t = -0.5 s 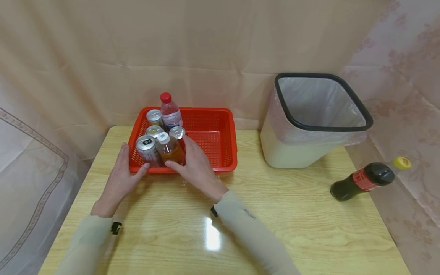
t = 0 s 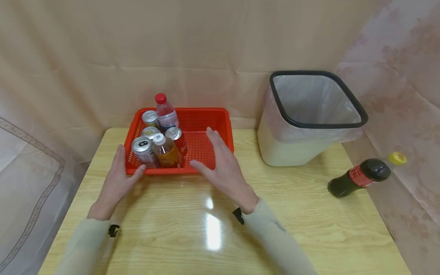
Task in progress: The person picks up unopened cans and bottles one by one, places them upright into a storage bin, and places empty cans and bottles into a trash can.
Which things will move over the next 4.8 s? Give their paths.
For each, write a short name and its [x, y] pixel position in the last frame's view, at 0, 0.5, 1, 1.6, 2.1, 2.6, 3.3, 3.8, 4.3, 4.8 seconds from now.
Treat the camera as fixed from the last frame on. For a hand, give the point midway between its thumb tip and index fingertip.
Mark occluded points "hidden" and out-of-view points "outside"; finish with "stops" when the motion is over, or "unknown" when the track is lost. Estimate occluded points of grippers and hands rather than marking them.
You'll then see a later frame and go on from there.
cola bottle with yellow cap: [361, 176] [361, 176] [361, 176] [361, 176] [361, 176] [360, 175] [359, 183] [358, 187] [316, 176] hidden
right hand: [199, 146] [245, 152] [310, 155] [391, 152] [395, 159] [375, 162] [378, 171] [372, 178] [325, 165] unknown

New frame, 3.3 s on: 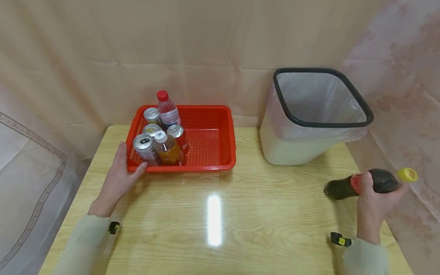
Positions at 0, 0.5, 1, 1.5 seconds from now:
cola bottle with yellow cap: [363, 183] [363, 188] [322, 176] hidden
right hand: [383, 171] [377, 178] [330, 165] unknown

